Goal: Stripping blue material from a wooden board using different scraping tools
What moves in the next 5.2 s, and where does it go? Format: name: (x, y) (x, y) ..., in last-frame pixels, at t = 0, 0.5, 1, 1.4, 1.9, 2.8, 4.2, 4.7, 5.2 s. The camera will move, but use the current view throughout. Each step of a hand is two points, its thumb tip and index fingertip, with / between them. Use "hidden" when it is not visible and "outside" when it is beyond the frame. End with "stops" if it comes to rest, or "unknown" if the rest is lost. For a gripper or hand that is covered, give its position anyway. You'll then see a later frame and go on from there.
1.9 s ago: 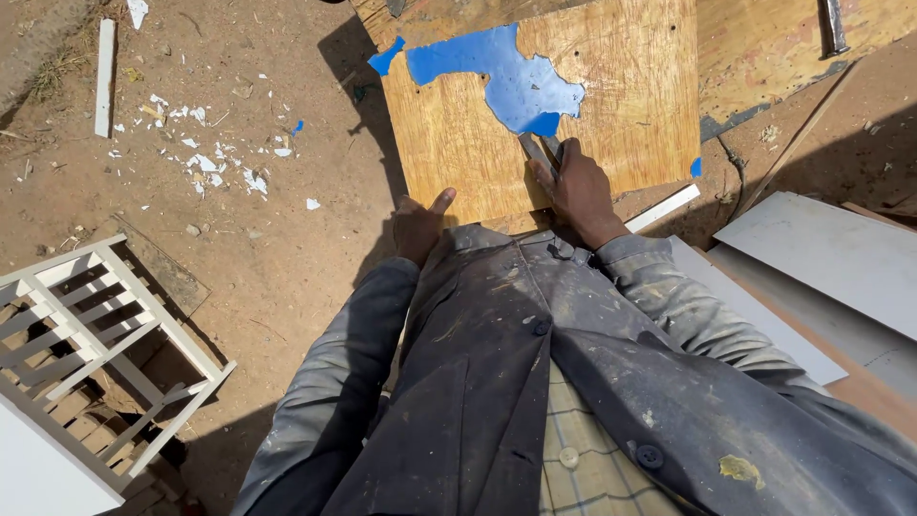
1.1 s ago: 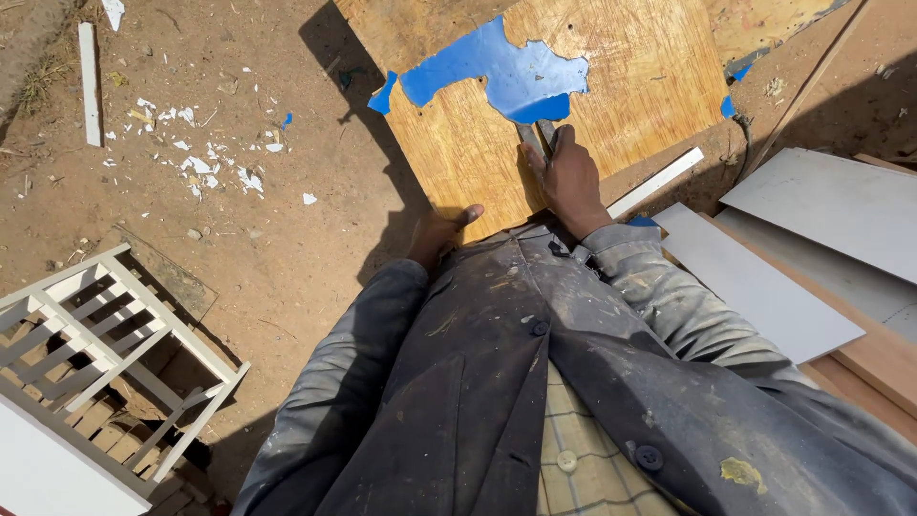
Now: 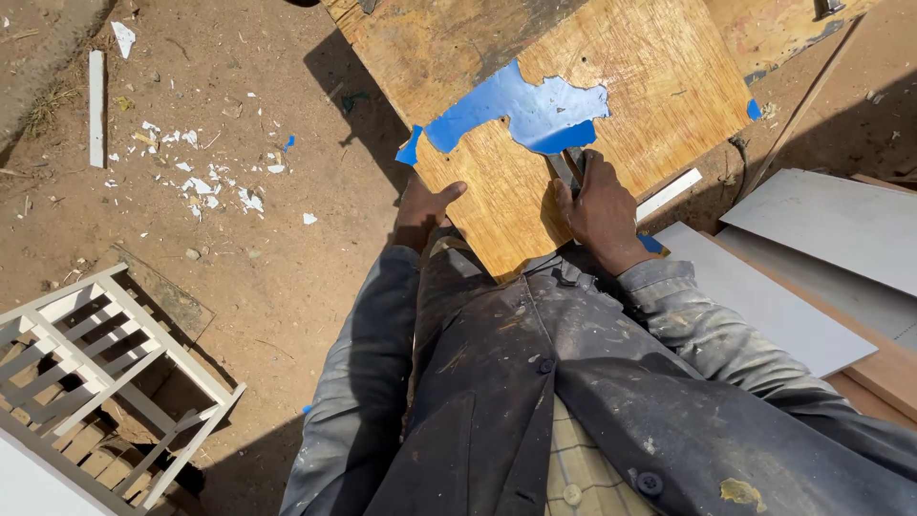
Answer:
plywood board with blue laminate patches: (576, 115) (607, 105) (672, 50) (649, 52) (648, 54) (655, 49) (672, 49) (654, 51) (654, 44)
slotted metal scraper blade: (567, 168) (604, 144) (634, 96) (623, 99) (625, 106) (633, 115) (635, 100) (598, 83) (599, 90)
left hand: (475, 180)/(416, 177) (499, 156)/(468, 190) (597, 187)/(559, 121) (596, 215)/(560, 121) (592, 213)/(562, 119) (592, 207)/(564, 112) outside (585, 205)/(548, 117) (581, 198)/(552, 109)
right hand: (562, 180)/(588, 160) (592, 157)/(621, 131) (619, 102)/(658, 74) (610, 114)/(646, 89) (613, 115)/(647, 100) (617, 129)/(647, 116) (625, 113)/(649, 96) (586, 99)/(615, 83) (585, 104)/(616, 90)

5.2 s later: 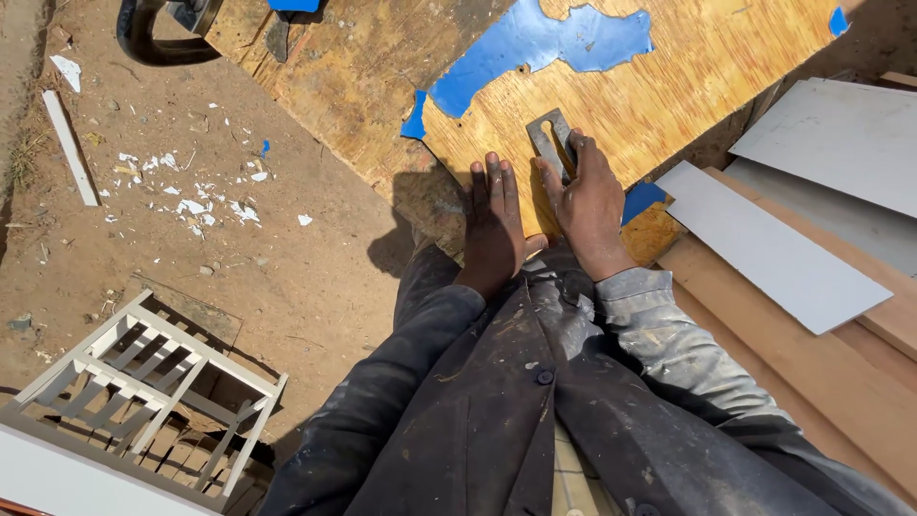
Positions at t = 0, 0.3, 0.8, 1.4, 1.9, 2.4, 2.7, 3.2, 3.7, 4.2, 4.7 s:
slotted metal scraper blade: (553, 143) (552, 85) (548, 84) (523, 99) (514, 96) (510, 103) (522, 119) (504, 88) (491, 104) (515, 141) (485, 110)
left hand: (552, 239)/(507, 166) (549, 239)/(506, 165) (547, 234)/(507, 162) (547, 241)/(509, 163) (533, 238)/(508, 166) (548, 242)/(512, 171) (545, 235)/(509, 159) (538, 238)/(507, 164) (549, 235)/(510, 169) (554, 237)/(513, 166) (525, 217)/(511, 189)
right hand: (539, 162)/(572, 139) (536, 103)/(570, 84) (529, 94)/(563, 76) (507, 116)/(540, 99) (496, 108)/(532, 97) (493, 118)/(526, 105) (506, 129)/(537, 115) (486, 99)/(520, 89) (476, 122)/(506, 101) (499, 155)/(528, 131) (471, 127)/(496, 102)

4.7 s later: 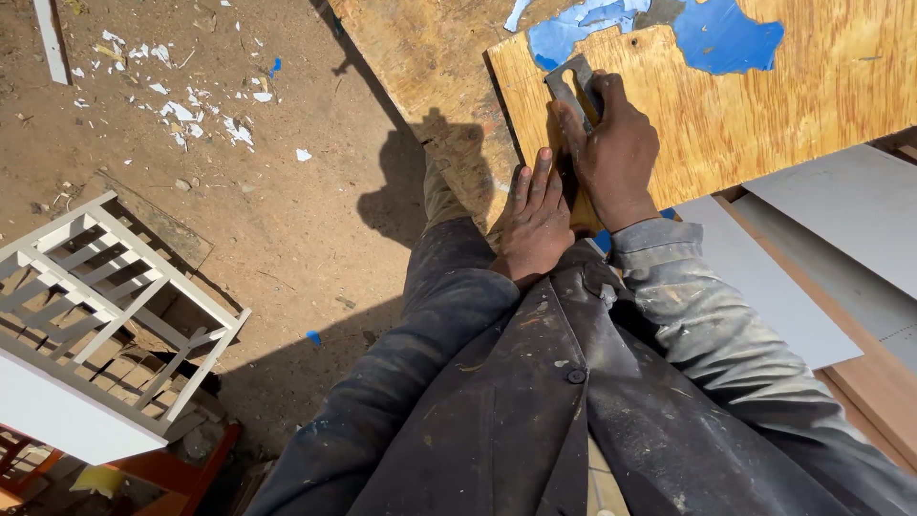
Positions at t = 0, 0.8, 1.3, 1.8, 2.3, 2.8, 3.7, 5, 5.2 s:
plywood board with blue laminate patches: (708, 66) (714, 77) (717, 78) (706, 69) (711, 70) (711, 114) (552, 153) (542, 138) (548, 128)
slotted metal scraper blade: (576, 90) (610, 122) (706, 64) (748, 220) outside (885, 173) (712, 189) (676, 113) (677, 111)
left hand: (571, 212)/(565, 179) (592, 234)/(575, 171) (597, 226)/(576, 160) (638, 29)/outside (656, 23)/outside (603, 66)/(590, 35) (633, 197)/(533, 182) (703, 217)/(592, 185) (694, 210)/(590, 185)
right hand: (557, 105)/(590, 83) (590, 139)/(624, 112) (725, 38)/(705, 57) (755, 215)/(744, 233) (912, 104)/outside (860, 177)/(907, 212) (702, 208)/(712, 158) (670, 142)/(670, 95) (670, 137)/(668, 92)

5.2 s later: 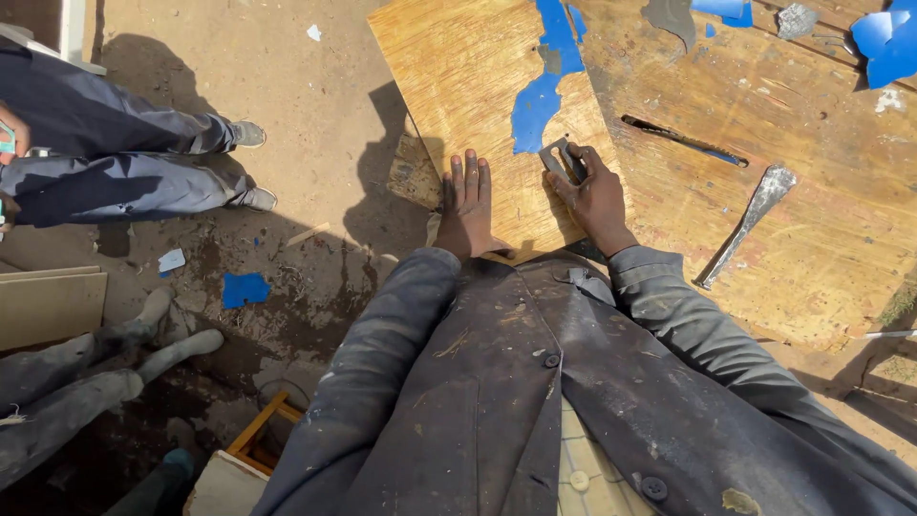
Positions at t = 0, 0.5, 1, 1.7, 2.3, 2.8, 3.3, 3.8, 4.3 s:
plywood board with blue laminate patches: (497, 103) (502, 113) (509, 112) (497, 111) (497, 103) (488, 99) (488, 98) (485, 98) (480, 90)
right hand: (548, 173)/(568, 150) (558, 182)/(578, 161) (553, 179)/(573, 156) (550, 173)/(569, 148) (551, 181)/(571, 158) (533, 162)/(555, 146) (531, 170)/(558, 153) (549, 180)/(577, 152) (564, 177)/(592, 146)

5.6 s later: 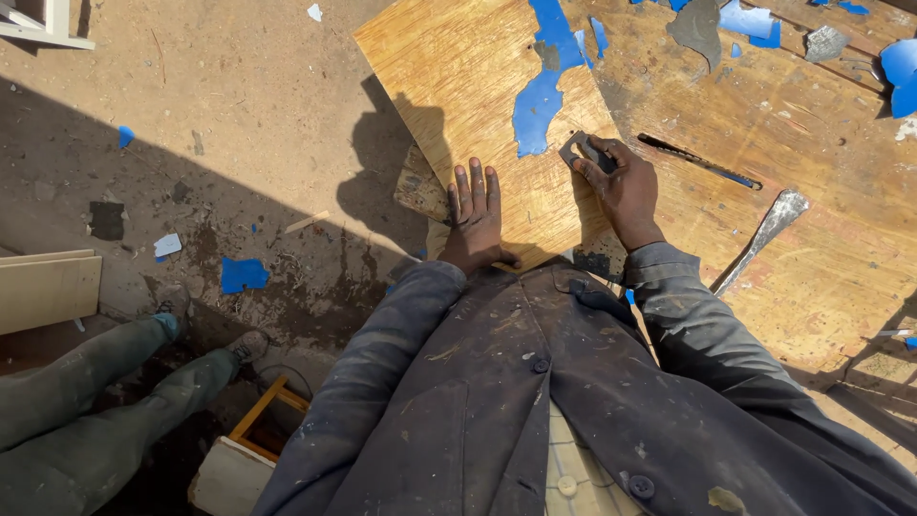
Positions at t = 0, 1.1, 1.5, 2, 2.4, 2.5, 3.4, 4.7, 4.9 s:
plywood board with blue laminate patches: (491, 112) (537, 91) (529, 97) (537, 98) (532, 96) (534, 93) (534, 100) (538, 91) (539, 90)
slotted metal scraper blade: (585, 155) (552, 196) (536, 163) (535, 154) (533, 174) (533, 177) (546, 151) (592, 200) (588, 213)
left hand: (527, 268)/(491, 168) (506, 212)/(491, 115) (490, 209)/(488, 109) (486, 197)/(493, 112) (487, 195)/(491, 109) (488, 192)/(494, 107) (485, 194)/(490, 105) (524, 150)/(534, 118) (531, 133)/(533, 135)
right hand: (576, 162)/(592, 144) (541, 208)/(569, 177) (523, 165)/(559, 153) (521, 151)/(557, 151) (515, 171)/(551, 166) (517, 177)/(552, 172) (531, 150)/(567, 148) (590, 195)/(609, 204) (581, 208)/(603, 214)

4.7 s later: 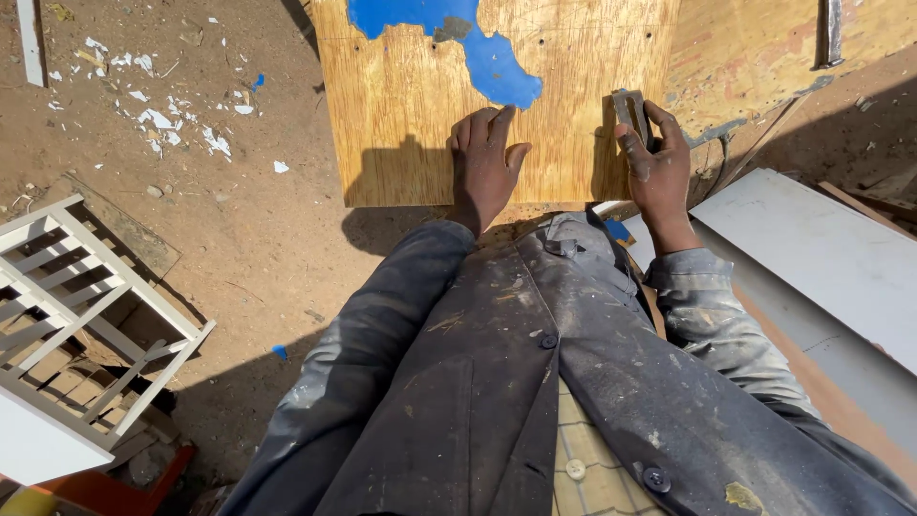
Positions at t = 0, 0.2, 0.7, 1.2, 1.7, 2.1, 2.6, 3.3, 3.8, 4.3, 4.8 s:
slotted metal scraper blade: (630, 120) (639, 136) (624, 149) (636, 152) (646, 150) (640, 149) (643, 146) (650, 142) (658, 143) (647, 143) (650, 146)
small grey laminate chip: (453, 29) (453, 29) (453, 29) (453, 29) (453, 29) (453, 29) (453, 29) (453, 29) (453, 29) (475, 53) (506, 126)
left hand: (531, 142)/(512, 110) (520, 118)/(523, 118) (518, 115)/(518, 115) (488, 113)/(491, 98) (522, 119)/(522, 113) (502, 119)/(511, 125) (498, 92)/(508, 67) (478, 84)/(451, 29) (476, 63)/(447, 4) (497, 102)/(470, 46) (504, 147)/(504, 124)
right hand: (625, 122)/(649, 103) (630, 143)/(652, 118) (614, 158)/(634, 125) (627, 159)/(647, 128) (637, 159)/(657, 128) (632, 160)/(654, 126) (634, 160)/(655, 131) (642, 151)/(661, 126) (650, 152)/(669, 125) (640, 153)/(657, 126) (639, 149)/(667, 125)

